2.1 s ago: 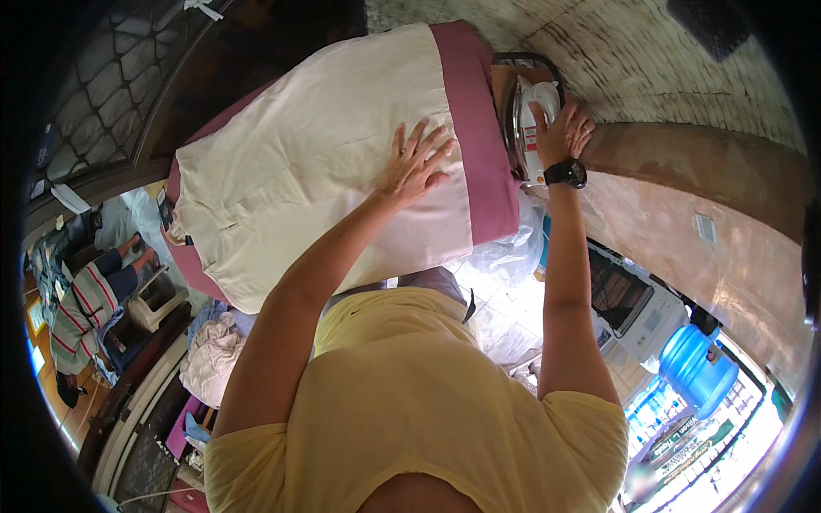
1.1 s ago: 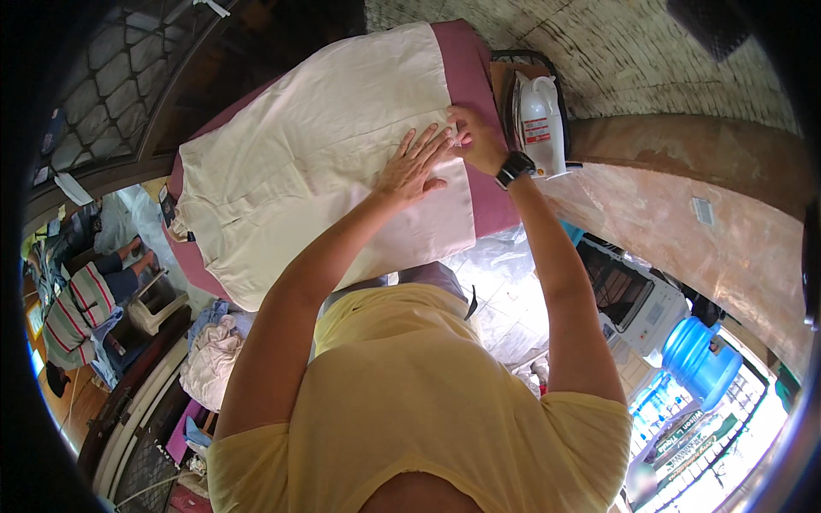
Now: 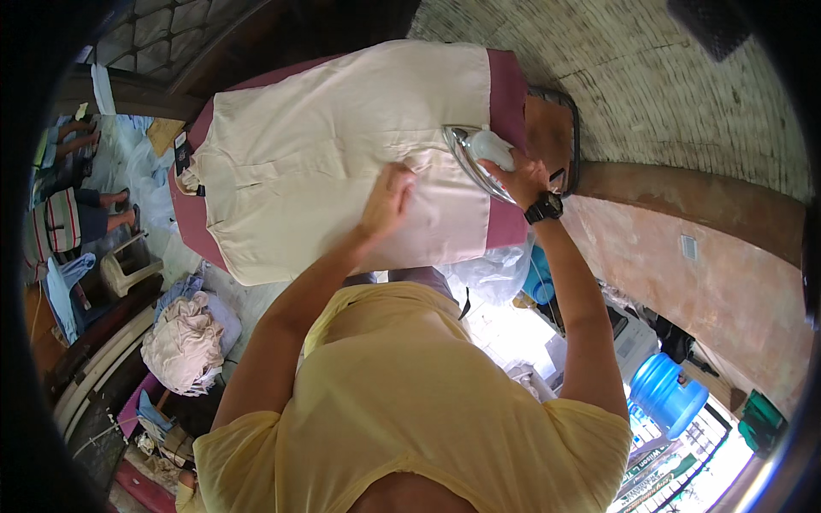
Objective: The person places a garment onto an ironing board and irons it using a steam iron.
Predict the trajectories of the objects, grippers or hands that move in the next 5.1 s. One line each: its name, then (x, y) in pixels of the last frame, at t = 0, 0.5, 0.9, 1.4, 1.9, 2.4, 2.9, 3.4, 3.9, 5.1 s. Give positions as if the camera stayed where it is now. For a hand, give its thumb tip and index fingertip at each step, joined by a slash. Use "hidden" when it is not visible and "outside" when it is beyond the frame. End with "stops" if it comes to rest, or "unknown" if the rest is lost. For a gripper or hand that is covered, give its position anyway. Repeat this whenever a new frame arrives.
white steam iron: (485, 159) (485, 168) (475, 163) (489, 152) (482, 154) (469, 150) (381, 150) (378, 159) (371, 161) (466, 164)
cream shirt: (353, 159) (353, 159) (353, 159) (347, 167) (356, 164) (351, 164) (344, 167) (337, 160) (328, 166) (347, 163)
left hand: (409, 186)/(414, 176) (444, 111)/(452, 107) (293, 157)/(283, 145) (244, 197)/(238, 192) (244, 167)/(235, 174) (234, 174)/(230, 182) (238, 171)/(234, 182) (235, 171)/(230, 181) stops
right hand: (482, 164)/(505, 149) (484, 179)/(510, 164) (484, 162)/(496, 157) (499, 156)/(511, 141) (487, 164)/(503, 146) (476, 159)/(490, 142) (384, 166)/(404, 141) (386, 161)/(393, 156) (373, 179)/(390, 150) (462, 152)/(486, 159)

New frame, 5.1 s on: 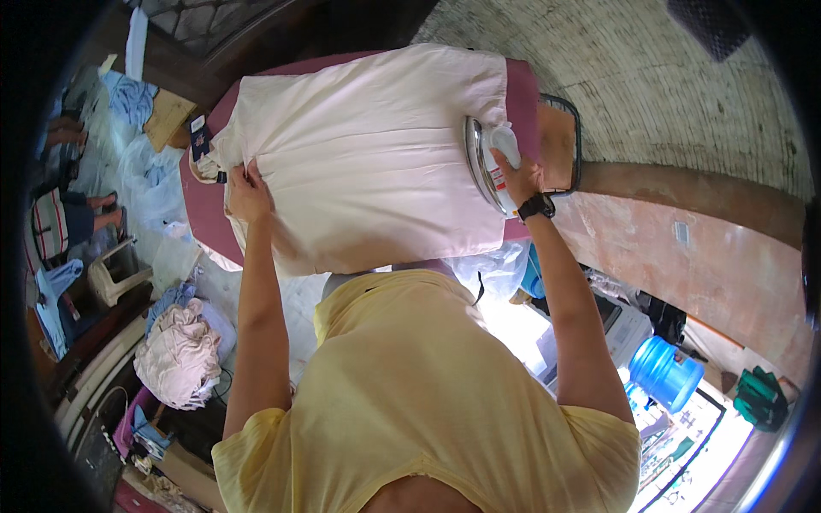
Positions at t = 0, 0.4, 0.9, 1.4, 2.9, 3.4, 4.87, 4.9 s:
white steam iron: (493, 162) (492, 172) (495, 162) (425, 151) (347, 162) (416, 156) (563, 160) (563, 160)
cream shirt: (369, 159) (368, 156) (367, 156) (360, 161) (390, 141) (357, 158) (415, 168) (418, 170)
left hand: (253, 161)/(245, 171) (250, 163)/(242, 175) (251, 162)/(243, 172) (251, 163)/(246, 172) (250, 162)/(242, 172) (249, 162)/(241, 173) (486, 135)/(496, 135) (487, 135)/(495, 136)
right hand: (490, 151)/(505, 158) (496, 153)/(506, 168) (497, 164)/(510, 158) (425, 168)/(442, 143) (338, 152)/(348, 157) (418, 155)/(426, 157) (520, 166)/(544, 162) (503, 176)/(526, 169)

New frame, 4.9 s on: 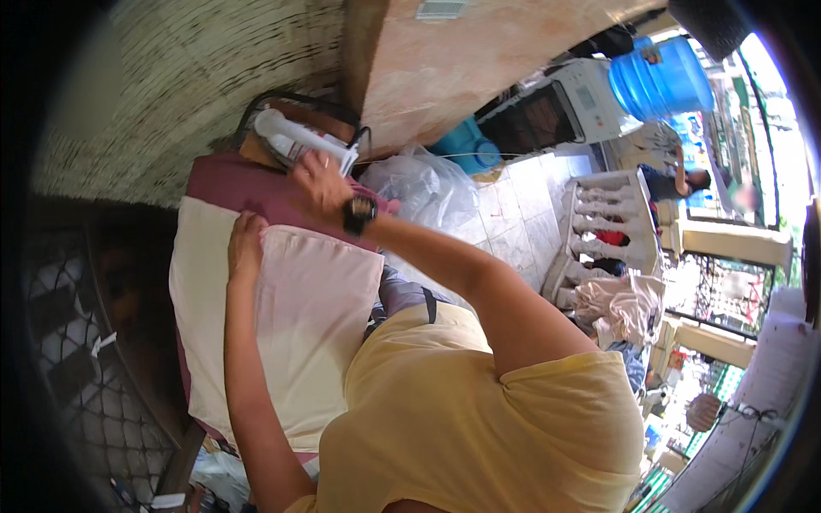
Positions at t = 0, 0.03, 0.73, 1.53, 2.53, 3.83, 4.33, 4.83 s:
cream shirt: (276, 321) (278, 319) (275, 313) (277, 324) (284, 332) (275, 340) (275, 340) (287, 312)
left hand: (261, 231)/(262, 222) (261, 230)/(262, 224) (270, 227)/(267, 224) (318, 440)/(318, 458) (286, 419)/(275, 428) (236, 344)/(231, 338) (184, 279)/(174, 275) (217, 201)/(206, 206)
right hand: (297, 207)/(298, 178) (306, 228)/(303, 200) (347, 261)/(346, 240) (387, 252)/(392, 225) (385, 234)/(379, 214) (242, 270)/(222, 251) (264, 251)/(246, 231) (318, 250)/(308, 236)

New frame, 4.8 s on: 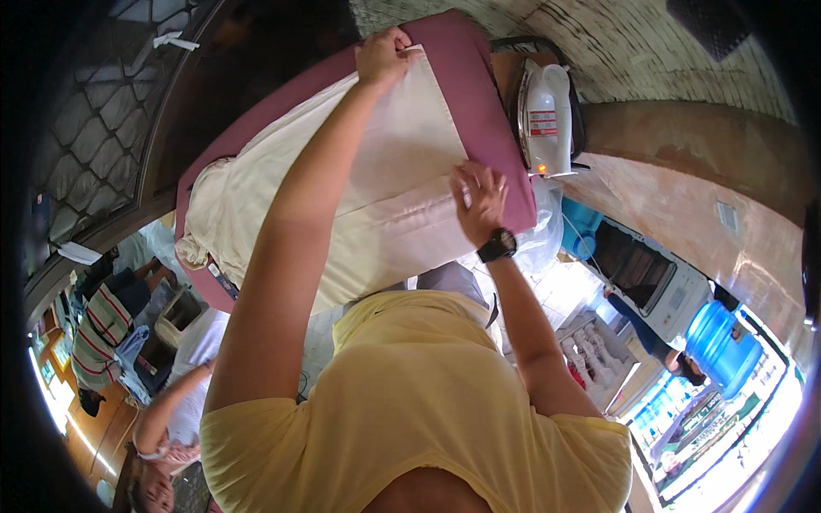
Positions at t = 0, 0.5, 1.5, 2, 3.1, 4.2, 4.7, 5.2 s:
white steam iron: (545, 119) (540, 128) (439, 82) (418, 87) (305, 113) (474, 106) (445, 122) (450, 123)
cream shirt: (359, 192) (361, 191) (346, 189) (334, 203) (321, 202) (306, 216) (314, 211) (314, 211)
left hand: (421, 54)/(408, 45) (417, 52)/(405, 45) (380, 85)/(381, 75) (286, 117)/(276, 105) (229, 158)/(224, 154) (200, 245)/(195, 245) (226, 265)/(217, 264) (219, 274)/(201, 284)
right hand: (455, 190)/(461, 172) (536, 106)/(543, 128) (420, 54)/(460, 72) (414, 77)/(436, 58) (313, 100)/(315, 97) (482, 62)/(492, 61) (454, 93)/(473, 97) (457, 91)/(470, 92)

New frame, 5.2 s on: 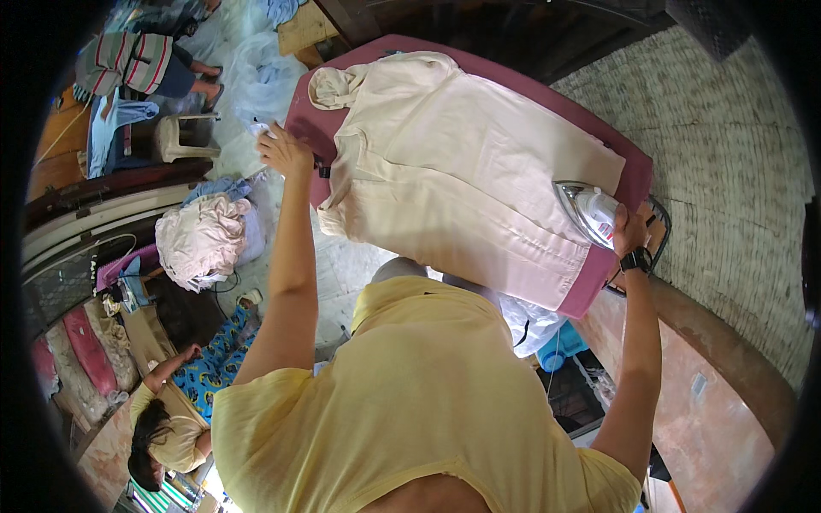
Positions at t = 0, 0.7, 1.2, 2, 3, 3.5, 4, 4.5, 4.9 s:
white steam iron: (591, 214) (524, 170) (463, 143) (498, 177) (570, 252) (595, 205) (591, 181) (548, 134) (559, 206)
cream shirt: (462, 177) (455, 180) (452, 181) (442, 177) (492, 199) (483, 186) (482, 186) (472, 179) (465, 180)
left hand: (313, 133)/(288, 122) (342, 104)/(332, 100) (350, 132)/(340, 120) (347, 124)/(336, 111) (616, 158)/(622, 153) (565, 133)/(565, 119) (514, 117)/(512, 101) (476, 80)/(469, 73) (363, 120)/(342, 113)
right hand: (620, 205)/(616, 209) (536, 165)/(546, 163) (474, 141)/(473, 139) (508, 176)/(514, 180) (569, 251)/(578, 265) (592, 204)/(610, 208) (582, 188)/(601, 182) (535, 135)/(550, 120) (573, 203)/(573, 205)

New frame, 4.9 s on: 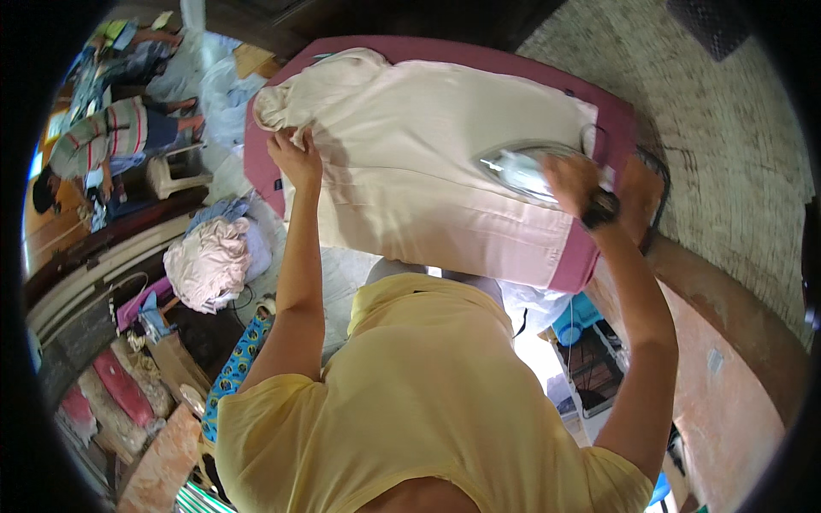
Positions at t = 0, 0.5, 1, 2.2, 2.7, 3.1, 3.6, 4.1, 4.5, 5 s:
white steam iron: (531, 176) (461, 170) (340, 155) (561, 159) (546, 196) (556, 241) (514, 225) (388, 197) (358, 185) (474, 215)
cream shirt: (423, 167) (408, 159) (413, 176) (433, 170) (433, 170) (417, 163) (414, 162) (404, 145) (404, 141) (413, 162)
left hand: (312, 130)/(290, 128) (293, 135)/(286, 140) (297, 131)/(290, 134) unknown
right hand: (545, 170)/(548, 172) (449, 183)/(475, 163) (314, 167)/(344, 143) (592, 150)/(590, 165) (547, 208)/(569, 195) (548, 264)/(574, 248) (505, 249)/(533, 231) (370, 217)/(406, 195) (337, 208)/(377, 194) (457, 241)/(494, 222)

